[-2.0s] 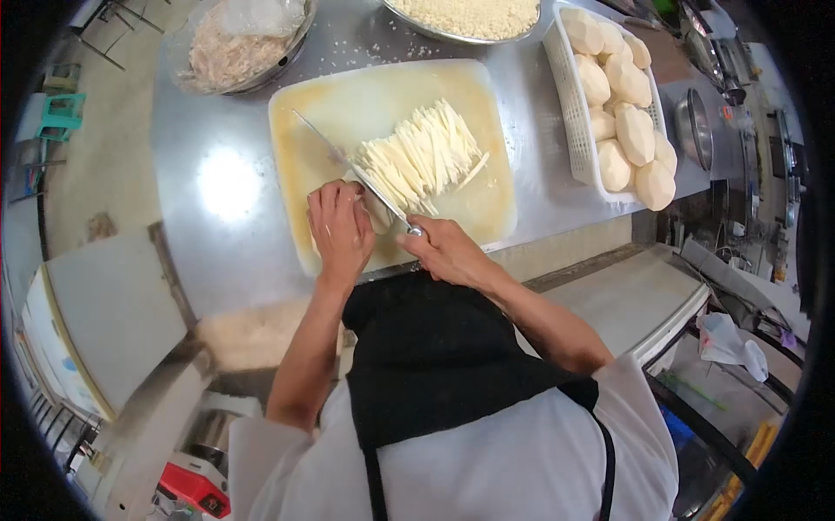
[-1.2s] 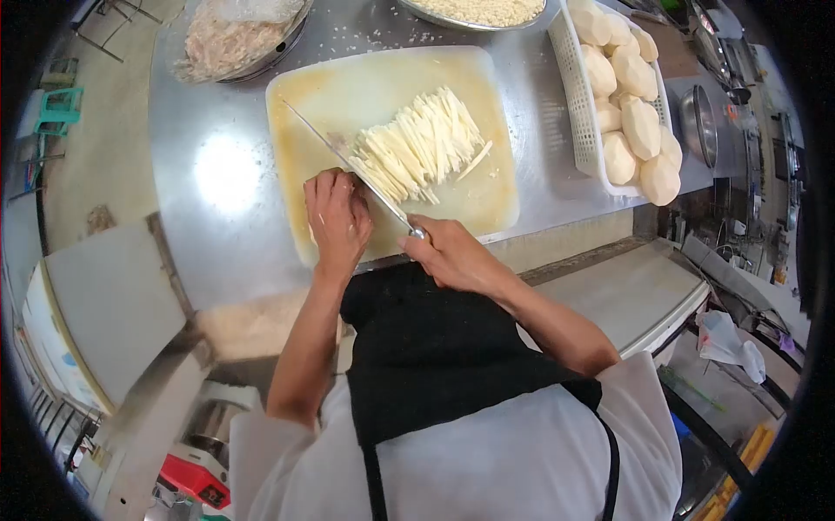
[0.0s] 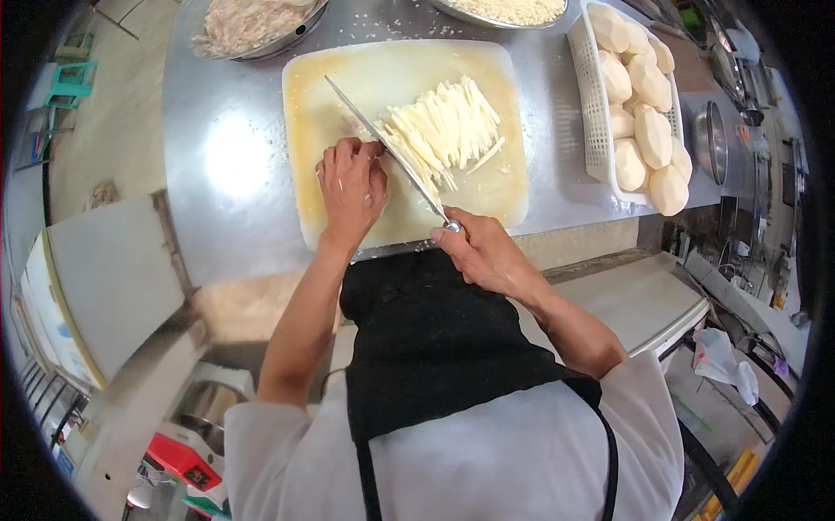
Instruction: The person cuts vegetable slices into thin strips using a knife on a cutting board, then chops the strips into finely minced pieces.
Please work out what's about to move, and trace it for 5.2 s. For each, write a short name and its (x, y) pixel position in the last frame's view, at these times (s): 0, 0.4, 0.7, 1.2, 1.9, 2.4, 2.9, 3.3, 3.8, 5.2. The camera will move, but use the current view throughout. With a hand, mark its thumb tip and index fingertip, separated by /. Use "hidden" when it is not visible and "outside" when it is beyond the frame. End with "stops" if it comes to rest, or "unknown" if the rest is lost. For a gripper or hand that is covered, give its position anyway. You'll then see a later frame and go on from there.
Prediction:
steel cleaver with wooden handle: (389, 151) (380, 142) (375, 142) (377, 144) (368, 150) (364, 149) stops
stack of potato slices: (368, 169) (368, 168) (369, 172) (370, 177) (368, 181) stops
left hand: (373, 165)/(374, 150) (373, 167)/(377, 150) (373, 167)/(374, 151) (371, 166)/(371, 152) (367, 171)/(366, 157) (366, 171)/(364, 158) (369, 188)/(373, 170) (370, 186)/(368, 173) (368, 185)/(365, 171) (361, 176)/(359, 162)
right hand: (437, 231)/(445, 237) (422, 215)/(427, 211) (421, 212)/(433, 222) (417, 210)/(429, 218) (417, 220)/(428, 226) (414, 223)/(431, 233) (412, 227)/(423, 224) (400, 216)/(410, 211) (408, 233)/(418, 234) (404, 219)/(410, 214)

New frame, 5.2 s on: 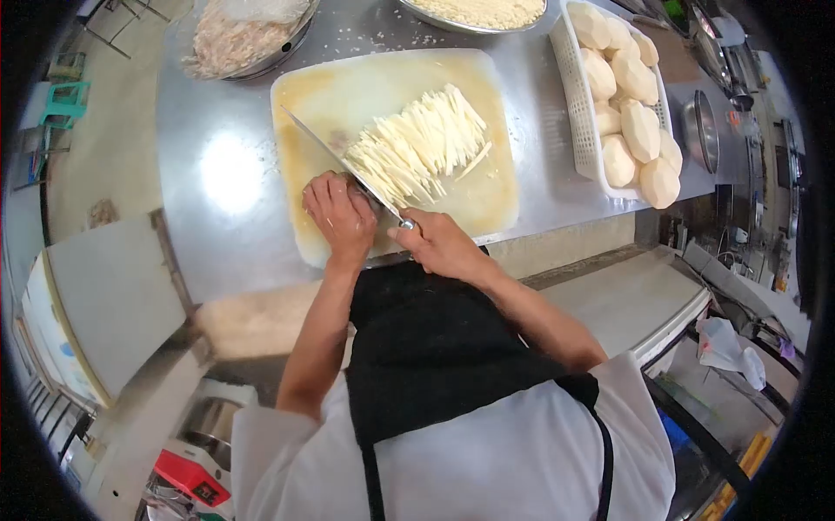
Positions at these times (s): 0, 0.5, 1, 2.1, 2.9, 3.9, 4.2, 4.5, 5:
stack of potato slices: (354, 197) (344, 199) (340, 198) stops
left hand: (350, 190)/(347, 177) (345, 216)/(351, 196) (346, 209)/(345, 199) (341, 214)/(339, 197) (347, 219)/(348, 195) (340, 216)/(345, 194) stops
right hand: (393, 231)/(399, 226) (400, 254)/(416, 253) (391, 255)/(402, 251) (378, 251)/(389, 245) (394, 240)/(404, 228) (383, 237)/(395, 233) (381, 238)/(395, 234) (381, 236)/(390, 223) (379, 245)/(390, 237)

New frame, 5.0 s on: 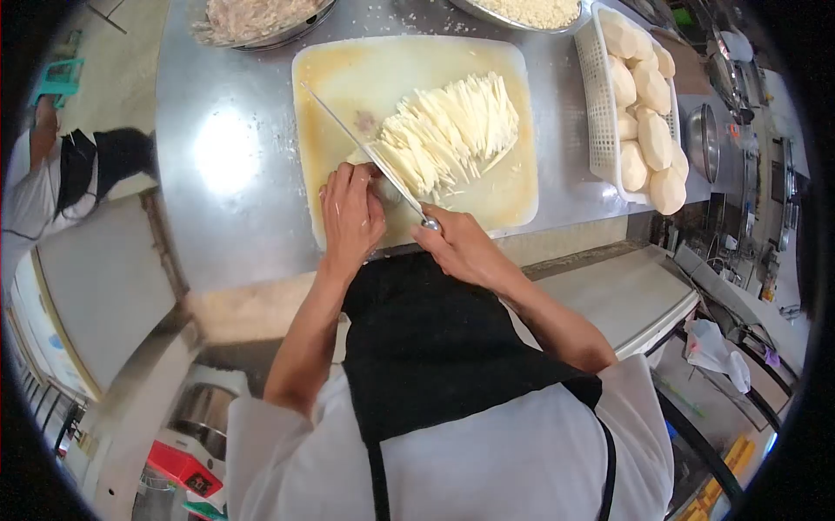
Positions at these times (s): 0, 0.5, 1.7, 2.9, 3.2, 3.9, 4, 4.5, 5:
steel cleaver with wooden handle: (370, 156) (367, 155) (363, 165) (356, 163) (353, 160) (340, 163) (337, 159) (333, 163) (329, 167)
stack of potato slices: (365, 173) (363, 173) (357, 182) (353, 185) (352, 185) (347, 188) stops
left hand: (367, 194)/(374, 175) (367, 194)/(371, 175) (362, 194)/(368, 183) (354, 200)/(359, 184) (353, 205)/(357, 184) (354, 204)/(354, 185) stops
right hand: (414, 231)/(421, 222) (418, 233)/(425, 230) (411, 242)/(422, 241) (407, 238)/(415, 233) (401, 232)/(412, 228) (388, 234)/(400, 228) (387, 228)/(396, 216) (382, 229)/(393, 217) (381, 233)/(397, 229)

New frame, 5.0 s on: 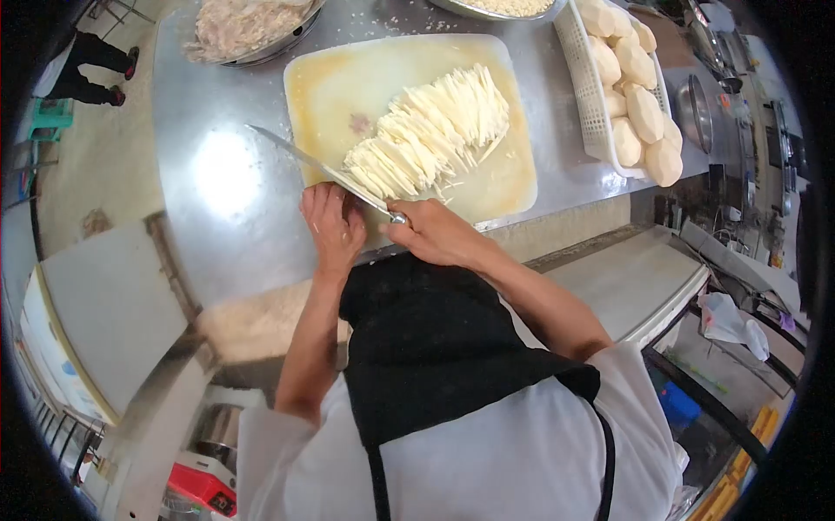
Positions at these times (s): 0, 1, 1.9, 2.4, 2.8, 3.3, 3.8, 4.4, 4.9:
steel cleaver with wooden handle: (326, 171) (346, 177) (444, 215) (539, 122) (546, 132) (548, 130) (547, 128) (545, 130) (540, 132)
pile of pale potato strips: (428, 132) (428, 132) (463, 115) (423, 117) (431, 105) stops
left hand: (348, 208)/(349, 188) (335, 204)/(329, 189) (435, 122)/(423, 117) (371, 147)/(328, 163) (386, 101)/(347, 88) (446, 197)/(449, 188) (350, 126)/(343, 130) (485, 167)/(479, 166) (366, 201)/(352, 205)
right hand: (383, 230)/(399, 226) (419, 242)/(430, 234) (500, 245)/(502, 228) (561, 189)/(554, 168) (561, 189)/(547, 180) (565, 182)/(553, 179) (567, 182)/(552, 175) (565, 167)/(564, 179) (562, 173)/(553, 178)

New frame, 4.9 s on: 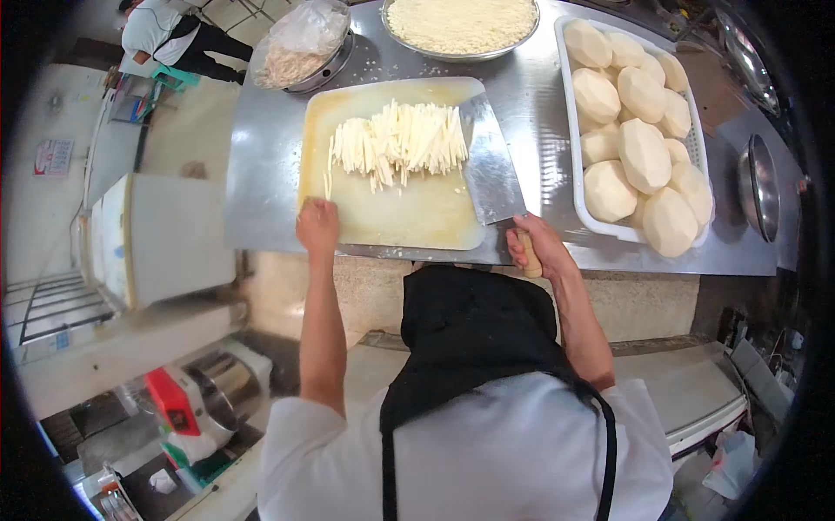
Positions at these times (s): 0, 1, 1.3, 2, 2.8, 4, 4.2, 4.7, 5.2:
steel cleaver with wooden handle: (492, 169) (484, 184) (487, 186) (487, 185) (485, 200) (389, 162) (404, 156) (384, 170) (368, 172)
pile of pale potato strips: (398, 141) (401, 140) (404, 138) (401, 141) (405, 139) (356, 161) (369, 164) (362, 163) (359, 151)
left hand: (330, 204)/(323, 206) (390, 173)/(356, 141) (386, 165)/(368, 131) (465, 139)/(374, 118) (467, 156)/(376, 121) (371, 165)/(320, 162) (354, 155)/(317, 150) (376, 155)/(343, 126) (367, 150)/(380, 108)
right hand: (513, 216)/(507, 221) (505, 231)/(495, 235) (505, 230)/(499, 236) (507, 227)/(503, 236) (508, 226)/(507, 235) (382, 235)/(399, 208) (399, 228)/(418, 206) (346, 237)/(384, 218) (297, 198)/(346, 193)

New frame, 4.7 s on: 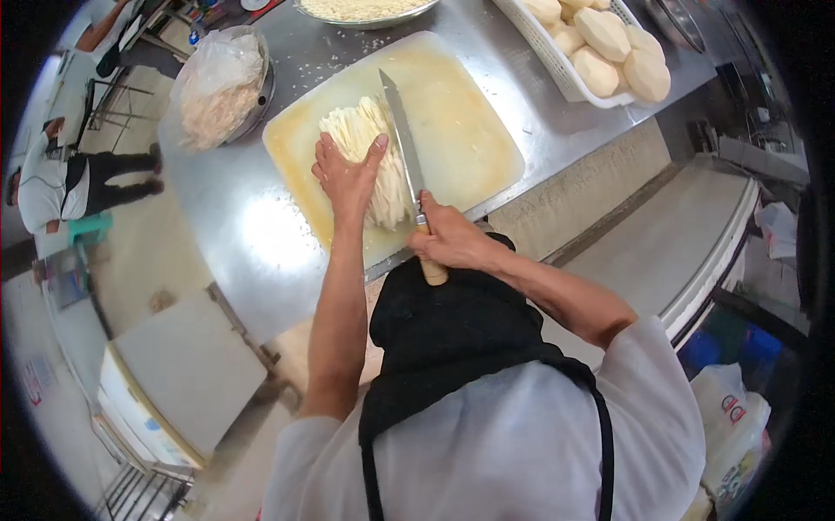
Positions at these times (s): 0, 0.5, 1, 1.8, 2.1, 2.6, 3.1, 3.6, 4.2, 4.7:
steel cleaver with wooden handle: (404, 150) (388, 162) (425, 173) (473, 111) (436, 120) (456, 102) (457, 103) (450, 98) (437, 89) (441, 92)
pile of pale potato strips: (365, 162) (357, 152) (362, 147) (366, 145) (362, 149) (363, 153) (373, 157) stops
left hand: (388, 141)/(322, 137) (373, 141)/(352, 98) (401, 173)/(378, 128) (405, 170)/(363, 125) (405, 155)/(361, 107) (391, 125)/(337, 101) (314, 116)/(312, 113) (293, 204)/(290, 204) (334, 229)/(329, 234) (332, 192)/(326, 188)
right hand: (413, 237)/(427, 199) (330, 233)/(371, 199) (392, 257)/(394, 249) (509, 171)/(498, 161) (485, 159)/(477, 147) (501, 154)/(493, 146) (503, 151)/(493, 145) (498, 145)/(488, 140) (484, 136)/(476, 133) (486, 140)/(478, 132)

